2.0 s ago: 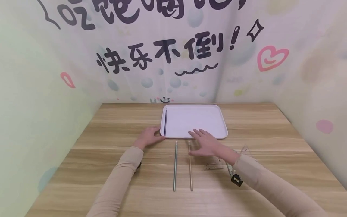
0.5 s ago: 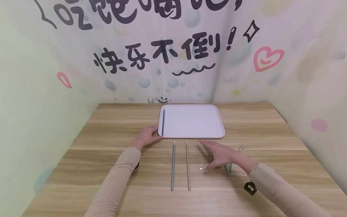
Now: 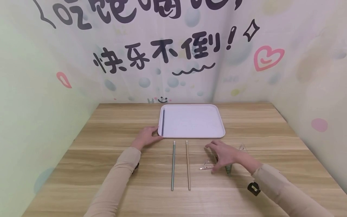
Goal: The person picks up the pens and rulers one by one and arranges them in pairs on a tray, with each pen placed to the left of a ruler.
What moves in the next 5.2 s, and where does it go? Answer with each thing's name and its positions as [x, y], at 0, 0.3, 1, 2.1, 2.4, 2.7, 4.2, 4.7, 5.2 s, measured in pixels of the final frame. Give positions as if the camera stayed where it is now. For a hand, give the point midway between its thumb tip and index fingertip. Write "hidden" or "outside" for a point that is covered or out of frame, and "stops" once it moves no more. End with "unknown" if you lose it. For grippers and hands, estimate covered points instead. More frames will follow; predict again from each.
clear triangle ruler with black markings: [210, 165] [210, 165] [209, 164] [209, 161] [209, 158] [209, 158] [209, 159] [211, 155] [210, 154]
right hand: [208, 159] [211, 160] [213, 161] [213, 161] [212, 160] [211, 159] [213, 154] [215, 152] [215, 149]

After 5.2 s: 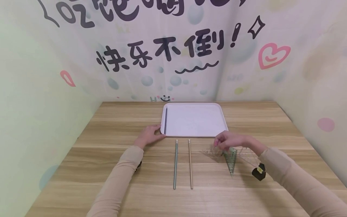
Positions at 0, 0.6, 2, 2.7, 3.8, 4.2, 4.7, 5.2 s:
clear triangle ruler with black markings: [213, 153] [213, 146] [195, 131] [188, 130] [184, 123] [184, 122] [183, 120] [181, 120]
right hand: [218, 148] [217, 141] [200, 128] [193, 126] [189, 121] [189, 119] stops

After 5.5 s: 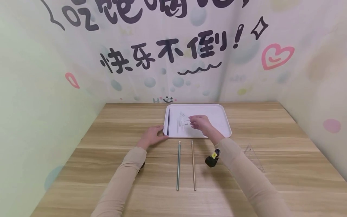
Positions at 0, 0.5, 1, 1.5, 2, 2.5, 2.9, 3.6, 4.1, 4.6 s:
clear triangle ruler with black markings: [184, 121] [183, 121] [181, 122] [182, 123] [179, 122] [177, 123] stops
right hand: [189, 119] [188, 119] [187, 119] [186, 119] [184, 120] [182, 121] stops

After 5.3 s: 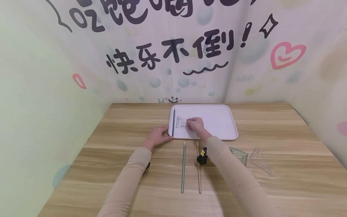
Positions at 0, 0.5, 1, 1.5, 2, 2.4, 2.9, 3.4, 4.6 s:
right hand: [186, 121] [185, 122] [186, 123] [186, 124] [187, 121] [191, 115] [189, 117] [187, 122] [186, 134]

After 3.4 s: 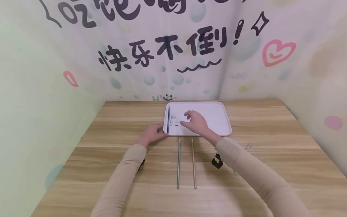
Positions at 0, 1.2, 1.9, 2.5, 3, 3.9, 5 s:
right hand: [182, 119] [180, 131] [180, 141] [180, 149] [180, 157] [180, 173] [180, 183]

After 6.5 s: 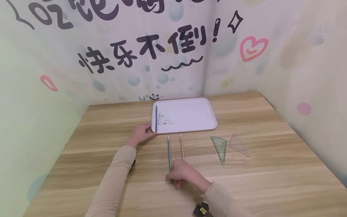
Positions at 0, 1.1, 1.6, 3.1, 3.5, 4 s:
teal pencil: [170, 159] [170, 159] [167, 159] [174, 125] [174, 119] [175, 117]
right hand: [170, 180] [170, 177] [169, 173] [177, 139] [176, 134] [176, 131]

